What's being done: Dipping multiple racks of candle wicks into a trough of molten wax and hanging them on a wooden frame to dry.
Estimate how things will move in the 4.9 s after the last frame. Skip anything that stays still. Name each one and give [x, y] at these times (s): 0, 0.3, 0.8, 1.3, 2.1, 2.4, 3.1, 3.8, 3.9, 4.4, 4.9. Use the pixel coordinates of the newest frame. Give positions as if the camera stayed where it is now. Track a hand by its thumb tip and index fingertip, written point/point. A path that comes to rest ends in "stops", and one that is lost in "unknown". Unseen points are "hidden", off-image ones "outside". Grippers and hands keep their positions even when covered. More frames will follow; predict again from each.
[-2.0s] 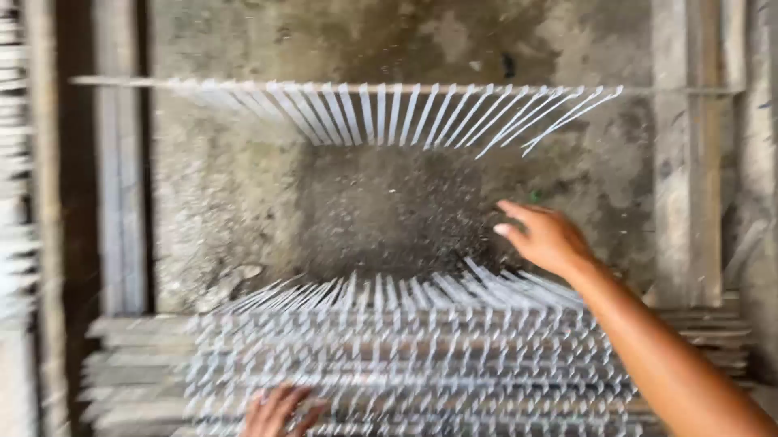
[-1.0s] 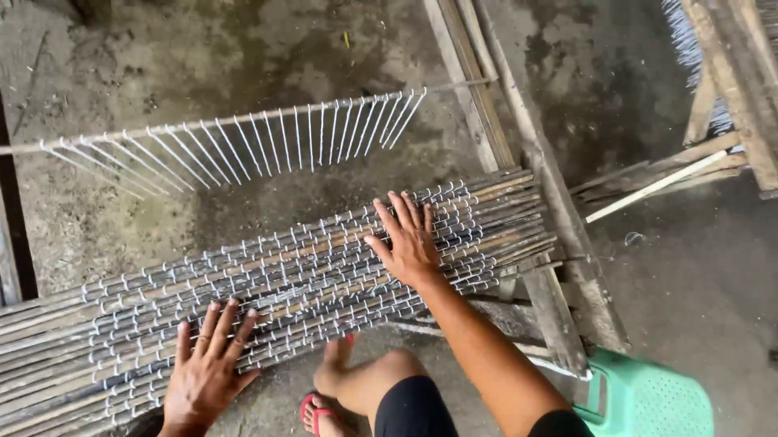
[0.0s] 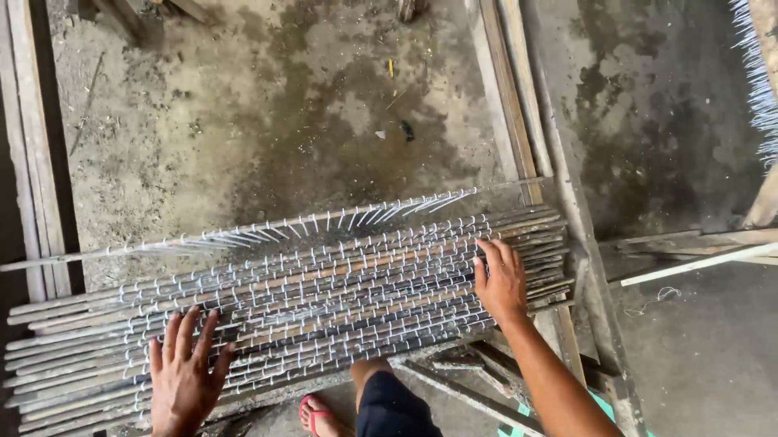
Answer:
large bunch of rods with wicks: [310, 316] [314, 323] [302, 355] [259, 403] [257, 394] [284, 362] [309, 343] [308, 299] [320, 281] [302, 166] [294, 152]
single rod with wicks: [298, 222] [298, 222] [298, 222] [298, 222] [298, 222] [298, 222] [298, 222] [298, 222] [298, 222] [286, 188] [336, 149]
left hand: [232, 347]/[212, 308] [236, 366]/[216, 329] [227, 372]/[210, 336] [202, 393]/[186, 356] [202, 394]/[187, 360] [230, 404]/[201, 358] [283, 410]/[266, 349] [274, 375]/[263, 314] [278, 363]/[269, 303] [253, 291]/[250, 228] [278, 259]/[266, 195]
right hand: [477, 259]/[480, 241] [482, 269]/[483, 256] [476, 259]/[473, 250] [468, 258]/[463, 259] [444, 266]/[440, 264] [449, 272]/[452, 256] [468, 270]/[469, 246] [413, 238]/[426, 203] [406, 226]/[418, 188] [392, 173]/[400, 157] [408, 146]/[413, 131]

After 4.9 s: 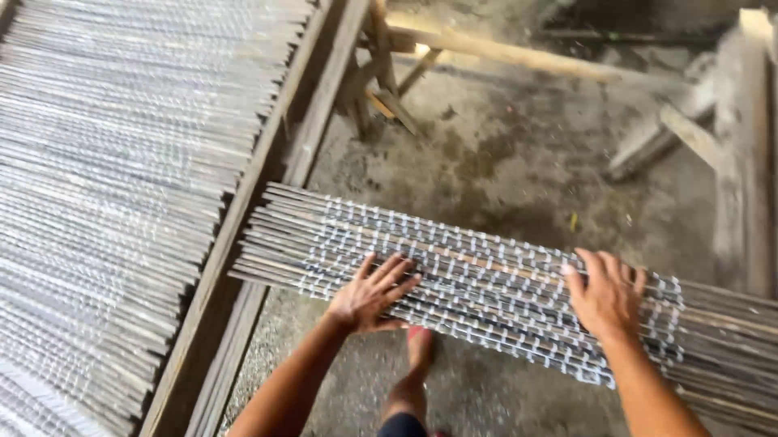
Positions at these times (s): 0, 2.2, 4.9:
large bunch of rods with wicks: [474, 285] outside hidden

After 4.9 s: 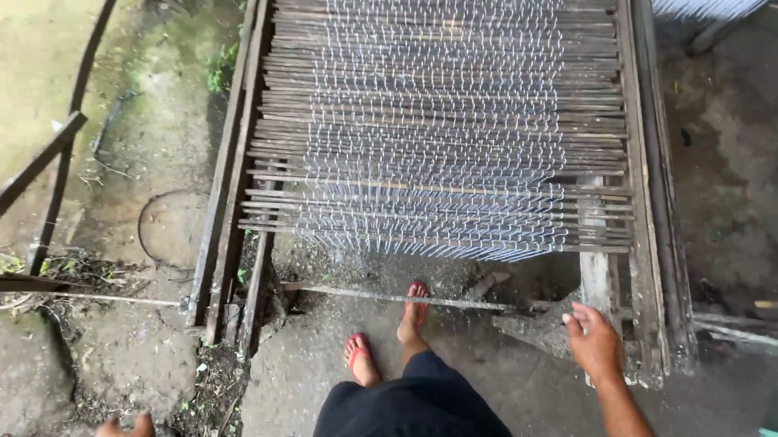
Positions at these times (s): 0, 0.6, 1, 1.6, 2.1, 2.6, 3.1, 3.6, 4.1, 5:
bunch of four rods with wicks: [432, 227] [432, 227] [431, 227] [426, 233] [423, 252] [461, 343] outside outside hidden outside
left hand: [142, 409]/[112, 415] [314, 266]/[317, 237] [308, 254]/[321, 244] [316, 251]/[325, 247] [312, 257]/[323, 256] [336, 252]/[356, 252] outside/[614, 426] outside outside outside
right hand: [569, 319]/[572, 307] [514, 268]/[513, 249] [508, 269]/[511, 260] [504, 276]/[510, 271] [505, 298]/[512, 295] outside outside outside outside outside

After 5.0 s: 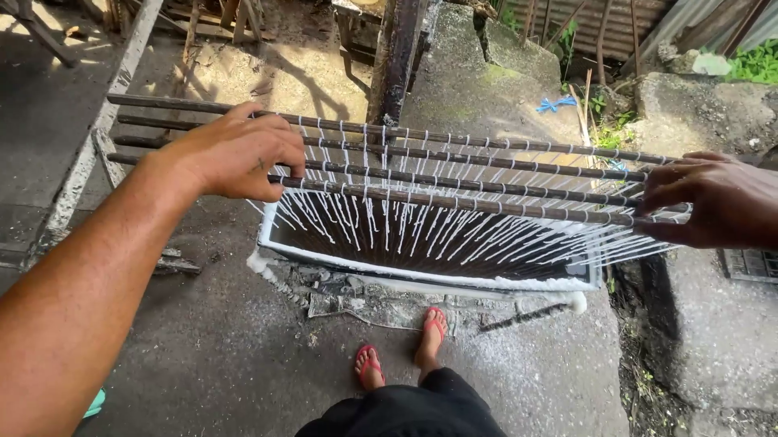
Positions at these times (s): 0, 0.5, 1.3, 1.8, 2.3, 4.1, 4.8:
bunch of four rods with wicks: [456, 172] [449, 192] [445, 207] [447, 209] [435, 232] [428, 141] outside
left hand: [282, 196]/[295, 188] [299, 214]/[313, 202] [312, 221]/[320, 218] [322, 225]/[333, 213] [321, 244]/[326, 237] [274, 198]/[282, 187] outside
right hand: [637, 234]/[634, 220] [606, 247]/[597, 234] [579, 254]/[573, 242] [577, 251]/[571, 244] [537, 263]/[536, 259] unknown

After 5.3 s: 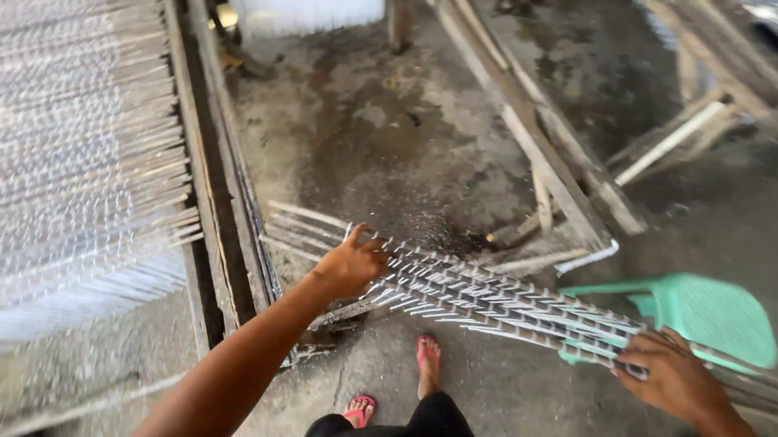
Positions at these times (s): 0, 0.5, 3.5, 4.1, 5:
bunch of four rods with wicks: [492, 297] [447, 254] hidden [434, 268] [434, 268]
bunch of four rods with wicks: [61, 267] [61, 267] outside outside outside
left hand: [371, 278]/[392, 274] [354, 300]/[359, 293] outside outside outside
right hand: [619, 374]/[621, 367] [536, 247]/[534, 241] [129, 288]/[135, 282] [115, 298]/[124, 298] outside

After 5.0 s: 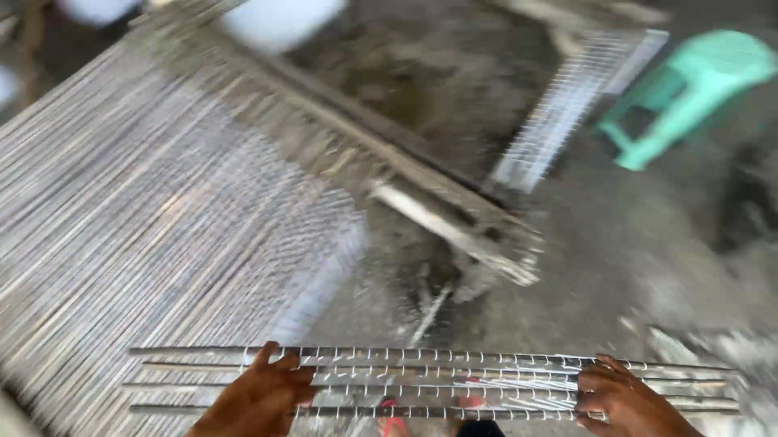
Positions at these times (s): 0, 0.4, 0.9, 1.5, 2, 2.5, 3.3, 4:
bunch of four rods with wicks: [432, 382] outside outside outside outside outside outside outside
left hand: [287, 411]/[306, 406] [534, 328]/[550, 331] outside outside outside outside outside outside
right hand: [577, 422]/[582, 421] outside outside outside outside outside outside outside

